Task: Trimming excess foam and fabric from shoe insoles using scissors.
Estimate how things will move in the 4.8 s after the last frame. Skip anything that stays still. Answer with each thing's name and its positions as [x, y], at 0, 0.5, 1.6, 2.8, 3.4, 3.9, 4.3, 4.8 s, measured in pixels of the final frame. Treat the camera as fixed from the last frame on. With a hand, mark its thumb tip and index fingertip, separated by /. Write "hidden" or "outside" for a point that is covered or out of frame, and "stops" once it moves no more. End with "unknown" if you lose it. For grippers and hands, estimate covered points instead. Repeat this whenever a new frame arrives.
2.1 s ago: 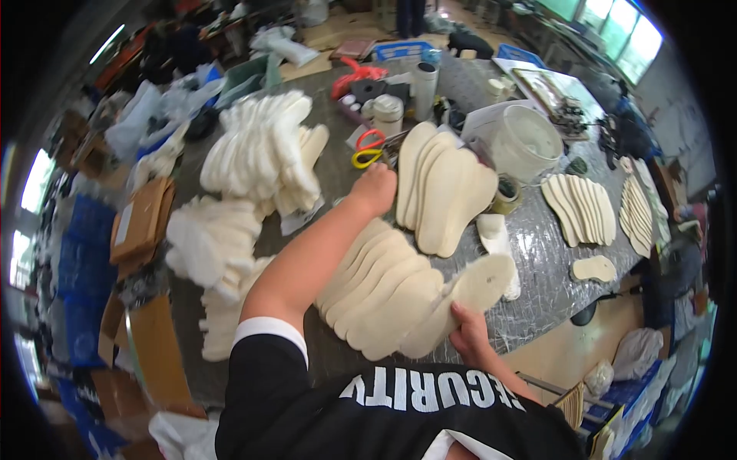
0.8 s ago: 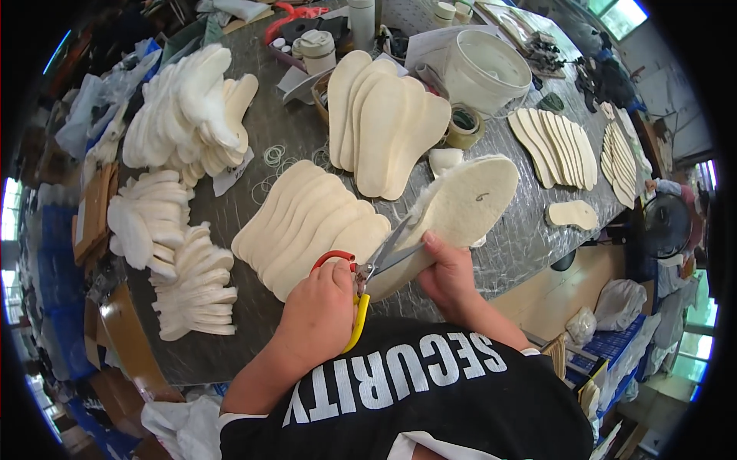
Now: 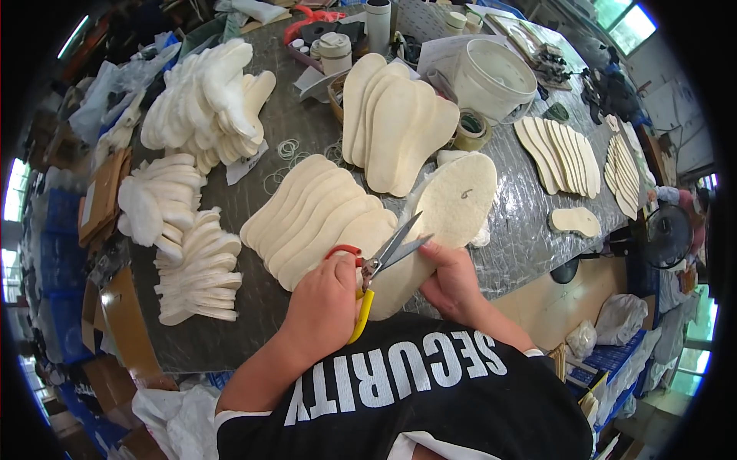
scissors with red and yellow handles: [367, 269] [347, 214] [369, 223] [363, 277] [368, 275] [370, 277] [372, 281] [373, 285]
fleece-lined insole marked 6: [438, 233] [398, 240] [409, 271] [438, 242] [445, 244] [444, 242] [446, 244] [447, 247]
left hand: [355, 289]/[351, 263] [384, 245]/[369, 239] [384, 279]/[372, 250] [340, 300]/[338, 272] [349, 297]/[343, 270] [351, 296]/[346, 276] [358, 300]/[349, 286] [362, 301]/[353, 290]
right hand: [420, 240]/[413, 217] [398, 256]/[380, 227] [425, 255]/[429, 218] [428, 247]/[428, 215] [431, 249]/[434, 218] [425, 251]/[431, 221] stops

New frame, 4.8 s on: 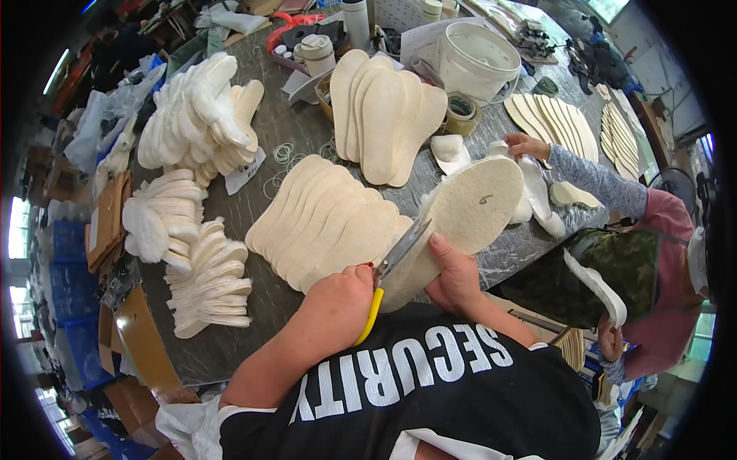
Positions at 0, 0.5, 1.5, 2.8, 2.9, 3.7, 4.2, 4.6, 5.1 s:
scissors with red and yellow handles: [378, 273] [351, 241] [331, 235] [333, 253] [334, 253] [339, 257] stops
fleece-lined insole marked 6: [449, 230] [489, 236] [458, 229] [425, 229] [426, 230] [418, 233] [415, 233] stops
left hand: [371, 291]/[360, 281] [370, 271]/[363, 263] [328, 244]/[316, 214] [317, 259]/[312, 237] [318, 260]/[312, 237] [320, 268]/[316, 248] [322, 264]/[319, 245] [326, 261]/[321, 244] [329, 264]/[324, 247]
right hand: [430, 238]/[432, 211] [444, 236]/[454, 208] [465, 251]/[423, 230] [412, 247]/[409, 217] [411, 248]/[407, 216] [402, 253]/[399, 215] [393, 257]/[394, 218] [392, 258]/[393, 223] [388, 261]/[390, 226]

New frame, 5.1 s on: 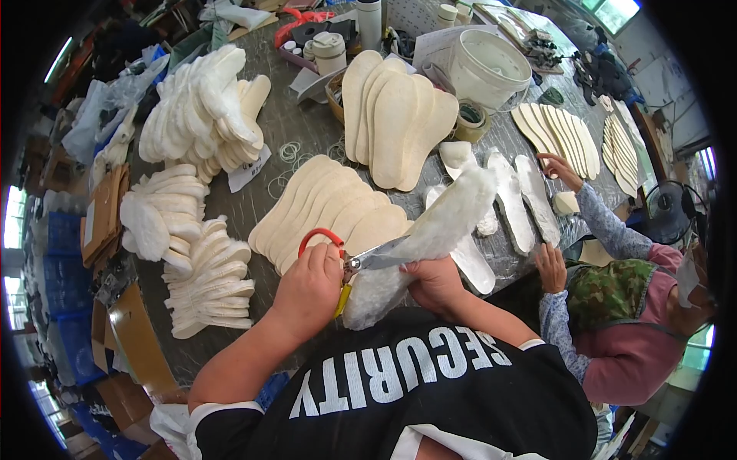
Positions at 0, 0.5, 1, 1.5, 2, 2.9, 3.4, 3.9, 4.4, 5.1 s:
scissors with red and yellow handles: [350, 263] [303, 243] [383, 266] [397, 282] [401, 226] [402, 239] [421, 250] [402, 224] [386, 236] [402, 271]
fleece-lined insole marked 6: [421, 245] [442, 259] [447, 273] [468, 300] [456, 282] [454, 268] [452, 256] [451, 254] [461, 250] [478, 247]
left hand: [338, 270]/[333, 253] [344, 270]/[336, 255] [389, 290]/[381, 272] [398, 295]/[400, 285] [436, 260]/[420, 250] [430, 274]/[419, 269] [425, 266]/[419, 251] [427, 259]/[413, 244] [399, 259]/[387, 242] [384, 289]/[378, 276]
right hand: [397, 268]/[400, 233] [414, 272]/[414, 256] [420, 292]/[414, 281] [458, 316]/[436, 303] [439, 290]/[443, 284] [457, 275]/[433, 245] [443, 266]/[432, 237] [439, 258]/[440, 234] [453, 247]/[452, 230] [468, 246]/[477, 227]

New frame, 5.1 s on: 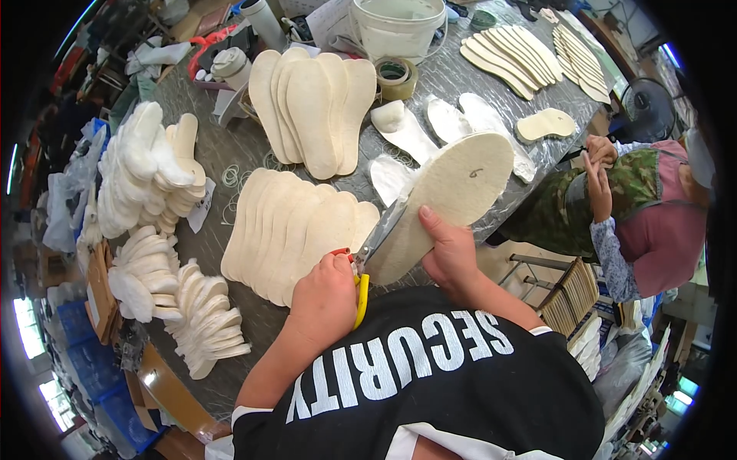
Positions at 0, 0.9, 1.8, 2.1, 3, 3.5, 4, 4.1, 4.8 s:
scissors with red and yellow handles: [362, 258] [372, 268] [374, 264] [375, 265] [377, 262] [358, 250] [389, 210] [398, 207] [427, 241]
fleece-lined insole marked 6: [434, 208] [440, 208] [433, 213] [432, 214] [432, 218] [434, 215] [451, 234] [459, 241] [485, 263]
left hand: [349, 281]/[339, 271] [370, 290]/[357, 281] [372, 287]/[360, 274] [371, 285]/[361, 278] [369, 283]/[363, 275] [367, 274]/[357, 262] [426, 251]/[405, 236] [435, 250]/[416, 236] [454, 276]/[445, 257]
right hand: [421, 211]/[427, 186] [426, 212]/[429, 188] [417, 217]/[413, 201] [417, 217]/[414, 202] [412, 223]/[410, 207] [426, 214]/[420, 198] [442, 244]/[429, 217] [447, 249]/[436, 223] [481, 272]/[468, 239]

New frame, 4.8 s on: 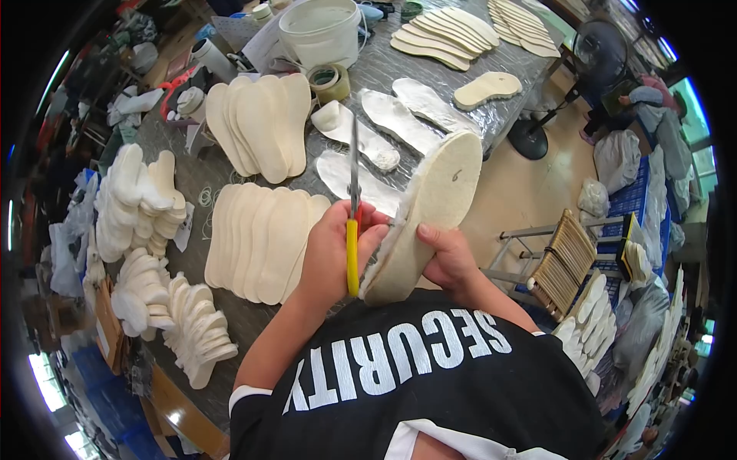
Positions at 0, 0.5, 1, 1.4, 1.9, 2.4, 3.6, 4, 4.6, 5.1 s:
scissors with red and yellow handles: [354, 207] [364, 201] [367, 204] [359, 199] [351, 197] [348, 192] [346, 244] stops
fleece-lined insole marked 6: [420, 219] [427, 227] [421, 230] [421, 228] [420, 224] [412, 224] [401, 242] [413, 278] [398, 276] [385, 270]
left hand: [384, 233]/[373, 218] [400, 239]/[391, 230] [396, 240]/[382, 222] [392, 238]/[375, 219] [391, 234]/[375, 221] [389, 232]/[373, 219] [336, 262]/[327, 259] [370, 272]/[379, 264] [359, 272]/[365, 269] [362, 278]/[369, 270]
right hand: [420, 229]/[406, 203] [432, 246]/[403, 221] [418, 245]/[397, 215] [416, 242]/[402, 212] [410, 234]/[404, 206] [406, 241]/[395, 208] [403, 270]/[387, 221] [396, 258]/[366, 241] [370, 253]/[351, 243] [366, 258]/[356, 239]

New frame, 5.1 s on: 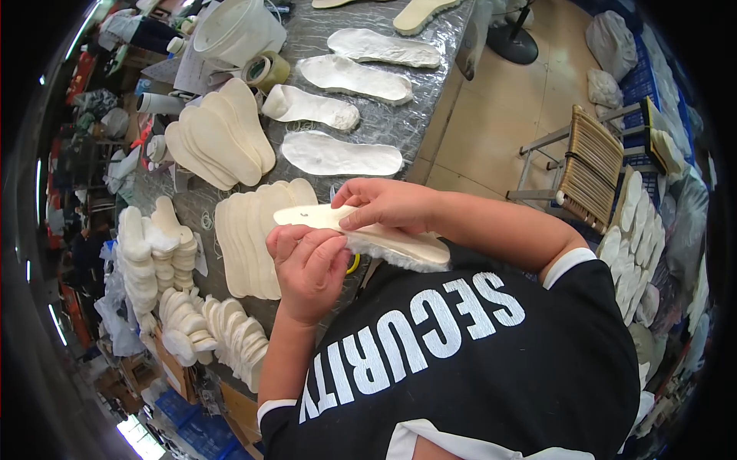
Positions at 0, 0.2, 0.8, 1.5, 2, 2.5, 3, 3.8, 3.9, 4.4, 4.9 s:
fleece-lined insole marked 6: [366, 236] [342, 207] [352, 211] [360, 236] [372, 252] [343, 252] [348, 259] [342, 226] stops
left hand: [341, 253]/[341, 244] [329, 234]/[319, 226] [345, 222]/[341, 216] [353, 244]/[357, 238] [356, 255]/[362, 250] [347, 271]/[351, 266] [340, 261]/[340, 260] [313, 268]/[302, 258] [317, 266]/[308, 257] [323, 263]/[304, 259] [321, 273]/[315, 270]
right hand: [342, 230]/[333, 213] [343, 202]/[337, 171] [348, 216]/[329, 190] [336, 220]/[332, 238] [360, 241]/[368, 246] [342, 252]/[353, 251] [340, 256]/[342, 258] [411, 187]/[383, 185] [388, 199]/[367, 188] [375, 206]/[370, 197] [373, 222]/[371, 219]

